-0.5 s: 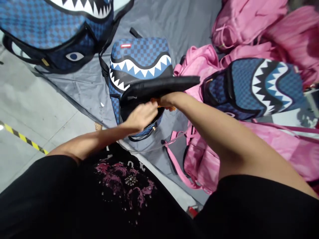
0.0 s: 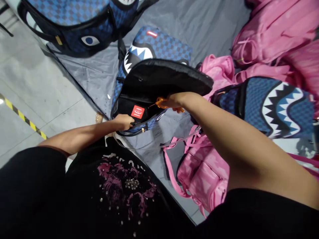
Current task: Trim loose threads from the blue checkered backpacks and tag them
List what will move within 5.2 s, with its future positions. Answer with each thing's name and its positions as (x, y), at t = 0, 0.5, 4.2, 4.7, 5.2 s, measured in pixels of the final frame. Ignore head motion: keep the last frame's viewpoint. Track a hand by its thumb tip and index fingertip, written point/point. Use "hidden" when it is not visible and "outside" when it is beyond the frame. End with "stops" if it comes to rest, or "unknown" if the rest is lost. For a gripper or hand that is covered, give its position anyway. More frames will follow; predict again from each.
yellow corded thread-trimming tool: (163, 103) (157, 110) hidden (161, 154) (169, 147)
blue checkered shark backpack: (155, 80) (150, 82) hidden outside outside
blue checkered shark backpack: hidden hidden (149, 101) (147, 112) (150, 107)
left hand: (134, 127)/(132, 126) (126, 120)/(122, 122) unknown
right hand: (158, 105)/(167, 109) (151, 112)/(162, 115) unknown

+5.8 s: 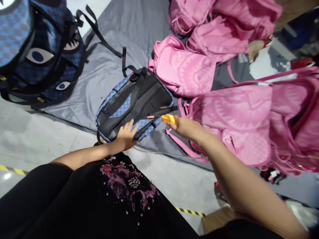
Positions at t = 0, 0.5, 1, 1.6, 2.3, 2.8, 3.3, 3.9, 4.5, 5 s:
yellow corded thread-trimming tool: (168, 120) (168, 146) (139, 158) (133, 145) (124, 153) (116, 159) (120, 152) (125, 156) (141, 160) (149, 142)
blue checkered shark backpack: (135, 108) (136, 109) (138, 107) (140, 105) (142, 105) (142, 105) (145, 103) (141, 110) (142, 112) (151, 124)
left hand: (136, 137)/(136, 123) (134, 125)/(136, 124) unknown
right hand: (172, 119)/(177, 117) (173, 143)/(172, 140) (140, 165)/(143, 163) (130, 151)/(136, 146) unknown

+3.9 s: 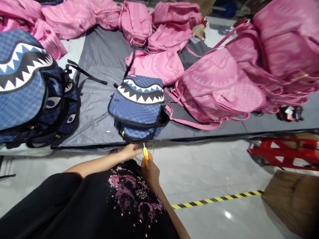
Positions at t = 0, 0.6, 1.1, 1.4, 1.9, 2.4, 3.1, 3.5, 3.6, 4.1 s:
yellow corded thread-trimming tool: (146, 155) (160, 151) (159, 132) (158, 123) (157, 108) (151, 123) (153, 123) (166, 126) (166, 129) (178, 150)
blue checkered shark backpack: (139, 108) (141, 108) (152, 114) (141, 104) (136, 101) (139, 100) (144, 98) (142, 100) (140, 100) (144, 104)
left hand: (141, 142)/(141, 141) (142, 103)/(140, 102) (168, 129)/(161, 128) (143, 103)/(140, 104) (134, 96)/(128, 101) (133, 90)/(127, 97) (141, 92)/(134, 95) (137, 94)/(132, 96) (137, 96)/(131, 97) (126, 113)/(124, 111)
right hand: (143, 158)/(147, 151) (159, 157)/(156, 162) unknown

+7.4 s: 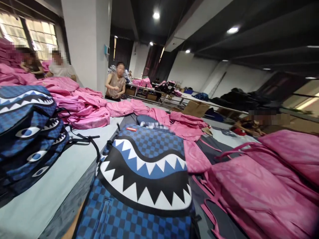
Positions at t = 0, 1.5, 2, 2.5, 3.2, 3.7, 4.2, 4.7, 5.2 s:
yellow corded thread-trimming tool: hidden hidden hidden outside (262, 205) (212, 199) (216, 212) (247, 228) outside
blue checkered shark backpack: (152, 123) (158, 148) (174, 167) outside (208, 236) (190, 227) (187, 224) (188, 224) (186, 215)

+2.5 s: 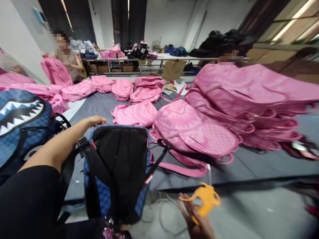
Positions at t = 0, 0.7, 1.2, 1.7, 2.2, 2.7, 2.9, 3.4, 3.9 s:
yellow corded thread-trimming tool: (204, 199) (148, 125) (130, 137) (120, 144) (148, 148) (160, 163) (158, 153) (149, 195) (134, 194)
blue checkered shark backpack: (118, 171) (115, 162) (109, 162) (111, 161) (109, 161) (112, 155) (111, 152) (113, 153) (113, 151)
left hand: (105, 112)/(104, 114) (110, 181)/(95, 168) (87, 155)/(93, 156) (97, 153)/(100, 151) (131, 190)/(125, 172) (115, 168)/(121, 167) (132, 167)/(131, 160) (92, 180)/(95, 178) (94, 172)/(104, 171)
right hand: (192, 209)/(193, 209) (148, 129)/(148, 132) (129, 145)/(133, 148) (120, 149)/(127, 151) (149, 149)/(153, 152) (160, 158)/(165, 162) (159, 152)/(161, 153) (153, 206)/(155, 197) (133, 203)/(134, 186)

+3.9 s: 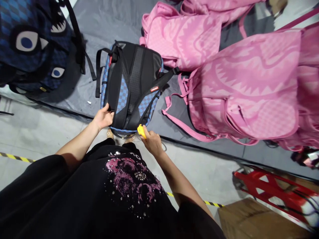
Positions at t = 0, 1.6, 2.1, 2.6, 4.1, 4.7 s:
yellow corded thread-trimming tool: (142, 131) (135, 148) (137, 143) (142, 144) (132, 126) (156, 123)
blue checkered shark backpack: (132, 88) (131, 86) (131, 83) (139, 90) (131, 77) (127, 75)
left hand: (109, 104)/(119, 106) (117, 110)/(120, 112) (136, 115)/(143, 99) unknown
right hand: (139, 137)/(144, 126) (132, 152)/(136, 149) (134, 148)/(138, 142) (140, 148)/(141, 142) (134, 130)/(138, 130) (154, 118)/(157, 122)

